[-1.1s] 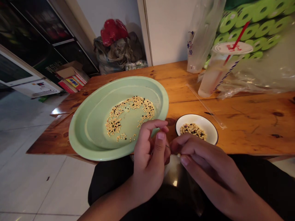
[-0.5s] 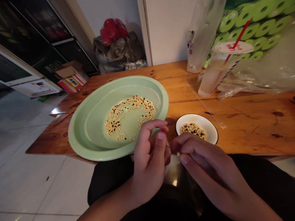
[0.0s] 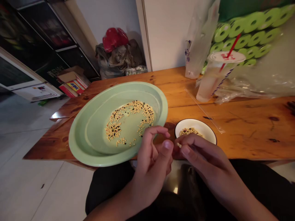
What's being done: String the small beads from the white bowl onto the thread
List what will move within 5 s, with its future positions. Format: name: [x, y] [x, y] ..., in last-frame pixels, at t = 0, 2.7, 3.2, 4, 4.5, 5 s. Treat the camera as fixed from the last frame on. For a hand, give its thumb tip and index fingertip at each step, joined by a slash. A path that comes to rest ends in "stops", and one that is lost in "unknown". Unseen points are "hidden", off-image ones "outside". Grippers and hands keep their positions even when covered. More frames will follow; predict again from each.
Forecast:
thin thread: [177, 144] hidden hidden [183, 123] [181, 125] [180, 123]
right hand: [180, 148]/[181, 159] [195, 126]/[195, 135] [172, 117]/[169, 112] [194, 120]/[202, 130] [192, 126]/[199, 134] [191, 122]/[195, 134]

